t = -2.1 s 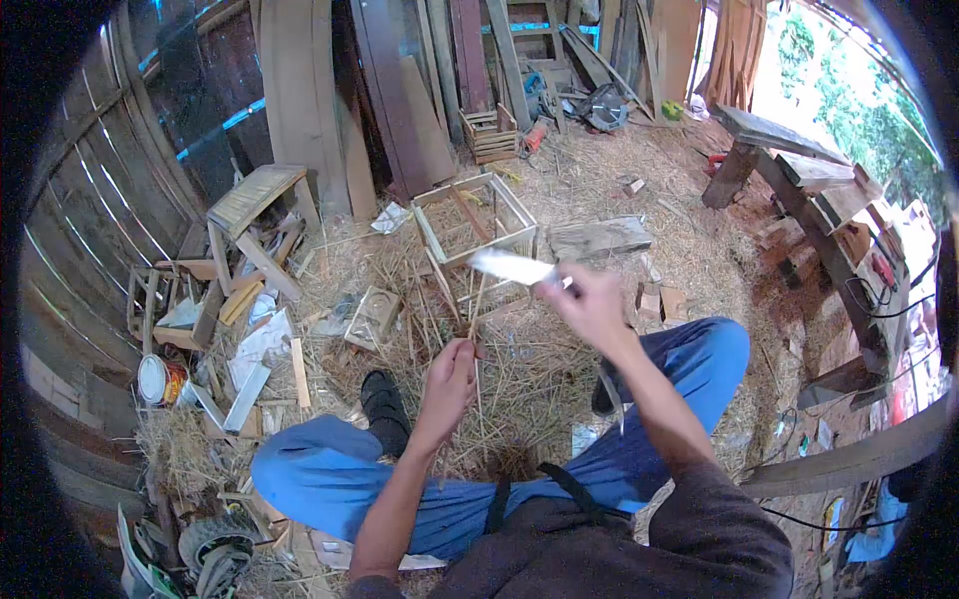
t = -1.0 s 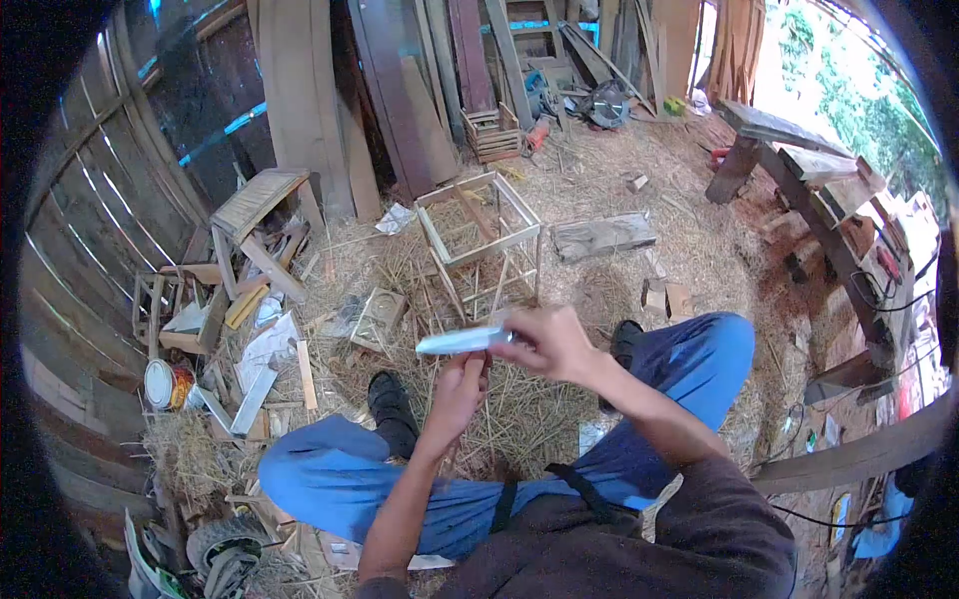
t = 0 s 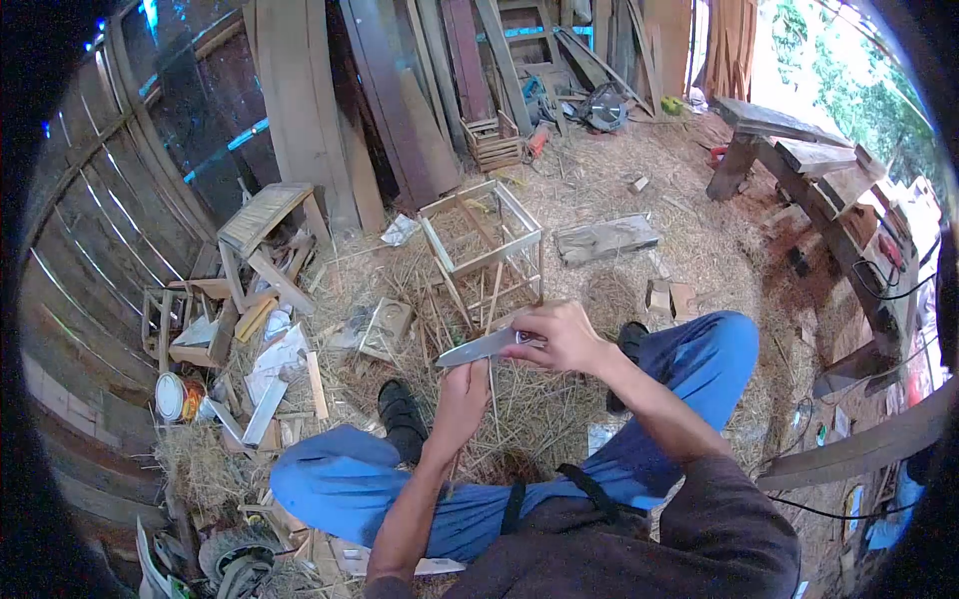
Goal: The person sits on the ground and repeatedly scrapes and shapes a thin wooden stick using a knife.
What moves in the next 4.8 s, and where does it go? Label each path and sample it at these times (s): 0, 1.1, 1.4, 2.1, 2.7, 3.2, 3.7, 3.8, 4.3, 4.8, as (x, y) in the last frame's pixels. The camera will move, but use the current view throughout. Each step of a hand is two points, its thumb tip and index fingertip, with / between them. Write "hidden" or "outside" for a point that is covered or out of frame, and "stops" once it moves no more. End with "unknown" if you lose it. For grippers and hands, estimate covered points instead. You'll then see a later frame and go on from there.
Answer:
knife with steel blade and dark handle: (493, 344) (482, 357) (492, 334) (486, 343) (481, 348) (490, 336) (476, 348) (478, 349) (563, 233) (486, 346)
left hand: (480, 356)/(487, 372) (484, 356)/(495, 374) (479, 348)/(485, 366) (482, 357)/(491, 354) (483, 356)/(484, 344) (480, 354)/(482, 341) (474, 358)/(478, 361) (479, 363)/(478, 372) (474, 362)/(478, 348) (487, 364)/(492, 357)
right hand: (510, 347)/(516, 328) (501, 355)/(508, 343) (515, 329)/(521, 316) (505, 346)/(511, 334) (504, 352)/(512, 338) (516, 332)/(523, 316) (503, 344)/(512, 333) (498, 353)/(508, 339) (568, 260)/(575, 261) (515, 336)/(520, 324)

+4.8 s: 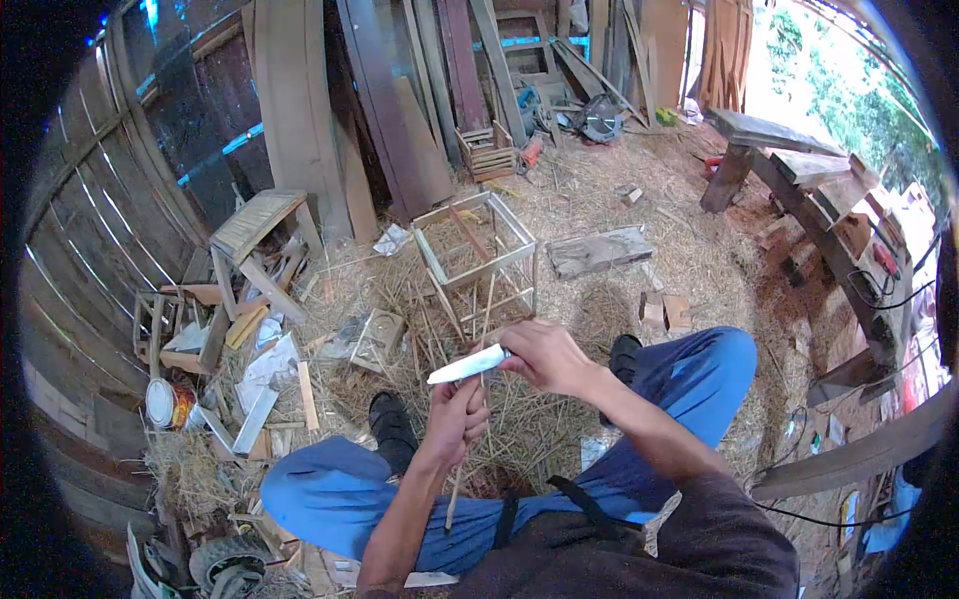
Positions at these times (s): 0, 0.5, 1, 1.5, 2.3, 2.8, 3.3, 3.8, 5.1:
knife with steel blade and dark handle: (479, 361) (492, 328) (503, 310) (532, 284) (518, 326) (502, 345) (508, 346) (482, 355) (515, 309)
thin wooden stick: (475, 389) (471, 371) (468, 347) (459, 373) (463, 348) (403, 269) (447, 252) (493, 257) (482, 376)
left hand: (481, 380)/(486, 372) (478, 369)/(478, 354) (471, 336)/(476, 330) (468, 368)/(469, 352) (443, 360)/(446, 342) (470, 353)/(477, 345) (455, 349)/(471, 351) (485, 365)/(496, 371) (482, 384)/(489, 384)
right hand: (509, 351)/(514, 340) (515, 339)/(526, 329) (524, 319)/(535, 302) (544, 308)/(555, 295) (513, 356)/(515, 354) (491, 372)/(488, 381) (509, 341)/(498, 341) (500, 363)/(516, 349) (526, 324)/(546, 314)

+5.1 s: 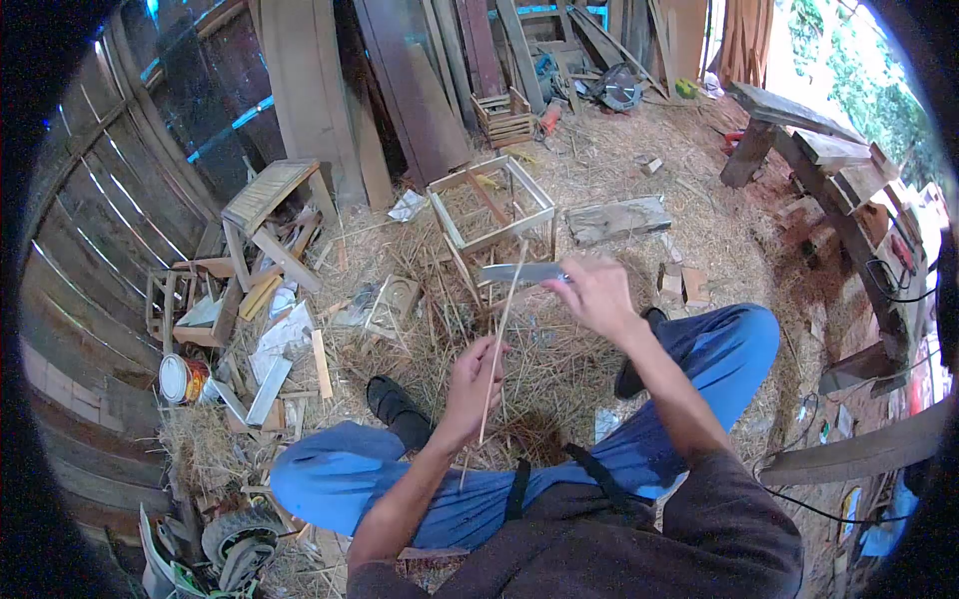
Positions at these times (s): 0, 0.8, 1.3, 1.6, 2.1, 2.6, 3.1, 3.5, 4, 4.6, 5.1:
knife with steel blade and dark handle: (535, 273) (520, 279) (521, 281) (536, 264) (541, 279) (540, 313) (530, 281) (584, 240) (505, 318) (499, 331) (507, 292)
thin wooden stick: (499, 341) (493, 349) (503, 343) (503, 344) (470, 324) (468, 312) (514, 326) (569, 245) (529, 237) (514, 220) (491, 286)
left hand: (499, 350)/(507, 350) (496, 346)/(508, 352) (502, 358)/(508, 358) (503, 353)/(509, 357) (468, 325)/(480, 329) (466, 315)/(476, 315) (510, 337)/(515, 334) (514, 343)/(522, 345) (499, 334)/(509, 339) (495, 341)/(505, 351) (490, 343)/(502, 346)
right hand: (546, 288)/(566, 279) (537, 291)/(549, 294) (533, 298)/(534, 282) (540, 280)/(543, 275) (550, 293)/(554, 280) (542, 327)/(554, 258) (525, 304)/(522, 308) (566, 264)/(564, 269) (524, 327)/(518, 307) (519, 337)/(512, 305) (531, 306)/(531, 280)

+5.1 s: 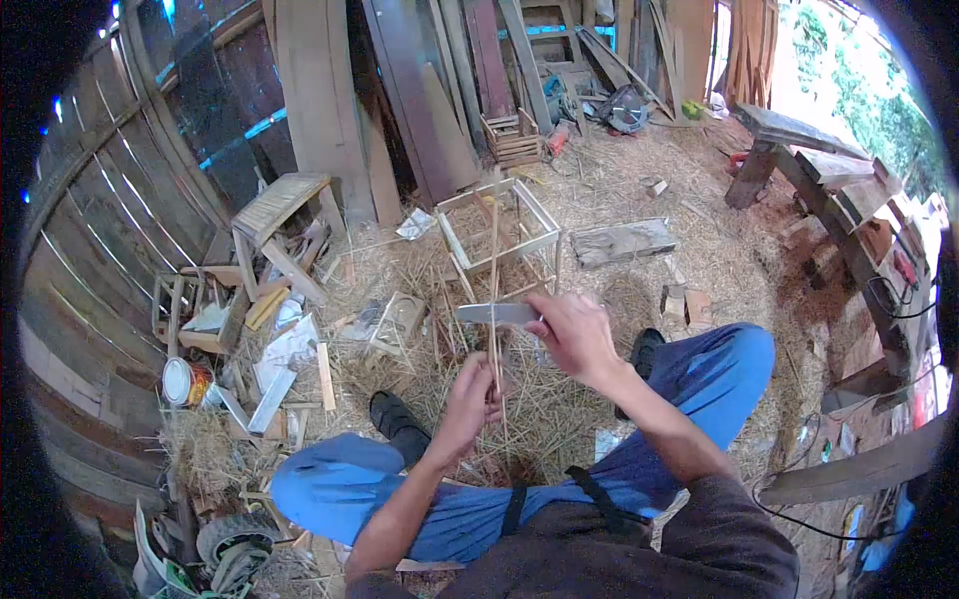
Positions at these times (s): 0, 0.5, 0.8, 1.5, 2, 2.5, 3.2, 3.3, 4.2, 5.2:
knife with steel blade and dark handle: (509, 313) (494, 347) (545, 282) (512, 318) (543, 285) (495, 338) (550, 322) (548, 321) (566, 268) (507, 326)
thin wooden stick: (494, 307) (504, 313) (498, 335) (502, 380) (475, 381) (499, 357) (558, 272) (556, 270) (557, 264) (510, 351)
left hand: (491, 362)/(503, 366) (496, 360)/(501, 363) (496, 376)/(501, 378) (510, 366)/(513, 364) (477, 373)/(487, 381) (497, 364)/(507, 371) (502, 370)/(516, 377) (502, 371)/(517, 378) (504, 386)/(514, 391) (505, 353)/(514, 353)
right hand: (532, 327)/(533, 302) (521, 352)/(518, 325) (558, 309)/(557, 286) (528, 335)/(527, 310) (573, 300)/(577, 287) (515, 351)/(506, 333) (546, 315)/(530, 305) (549, 310)/(532, 302) (574, 293)/(575, 271) (525, 344)/(523, 316)

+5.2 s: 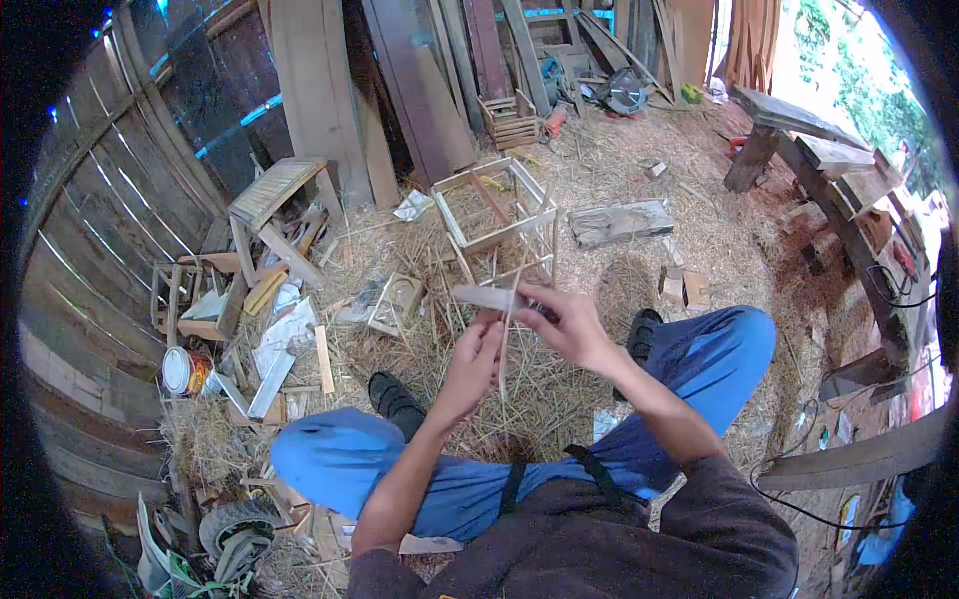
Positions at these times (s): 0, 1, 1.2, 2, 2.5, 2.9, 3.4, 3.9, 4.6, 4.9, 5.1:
knife with steel blade and dark handle: (503, 301) (531, 291) (491, 337) (490, 344) (548, 258) (544, 268) (553, 261) (567, 259) (494, 331) (498, 331) (551, 264)
thin wooden stick: (506, 326) (519, 297) (498, 299) (509, 301) (531, 281) (535, 282) (534, 289) (564, 270) (504, 280) (507, 269) (514, 288)
left hand: (502, 328)/(511, 328) (489, 347)/(494, 347) (491, 354)/(497, 354) (490, 353)/(495, 353) (492, 355)/(497, 353) (493, 355)/(493, 354) (492, 354)/(492, 354) (479, 347)/(482, 354) (480, 332)/(489, 340) (491, 345)/(497, 353) (495, 347)/(504, 359)
right hand: (522, 319)/(520, 290) (541, 296)/(534, 295) (512, 342)/(512, 323) (526, 330)/(520, 313) (547, 288)/(554, 271) (554, 280)/(564, 249) (558, 273)/(559, 256) (583, 256)/(572, 273) (510, 343)/(521, 311) (521, 329)/(538, 310) (554, 286)/(569, 276)

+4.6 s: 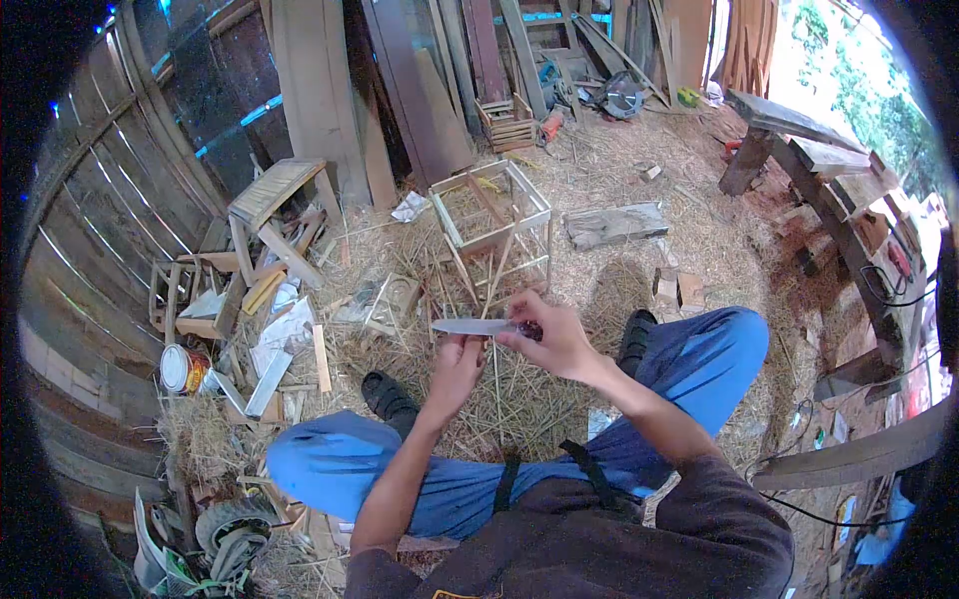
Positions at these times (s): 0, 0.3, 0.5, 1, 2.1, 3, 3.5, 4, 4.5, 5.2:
knife with steel blade and dark handle: (489, 326) (492, 327) (544, 262) (504, 300) (516, 259) (479, 335) (539, 245) (488, 328) (590, 215) (489, 345)
thin wooden stick: (499, 277) (502, 267) (508, 285) (510, 290) (516, 292) (503, 286) (501, 301) (489, 284) (501, 316) (494, 284)
left hand: (475, 328)/(484, 336) (485, 340)/(492, 349) (490, 343)/(498, 355) (489, 352)/(490, 368) (486, 341)/(485, 351) (489, 337)/(496, 343) (501, 353)/(508, 362) (481, 335)/(490, 339) (513, 367)/(522, 371) (488, 351)/(498, 349)
right hand: (504, 339)/(515, 308) (515, 325)/(531, 307) (547, 283)/(562, 274) (531, 301)/(543, 290) (539, 279)/(535, 258) (499, 346)/(496, 293) (539, 277)/(559, 250) (508, 336)/(521, 316) (590, 230)/(598, 234) (509, 352)/(520, 331)

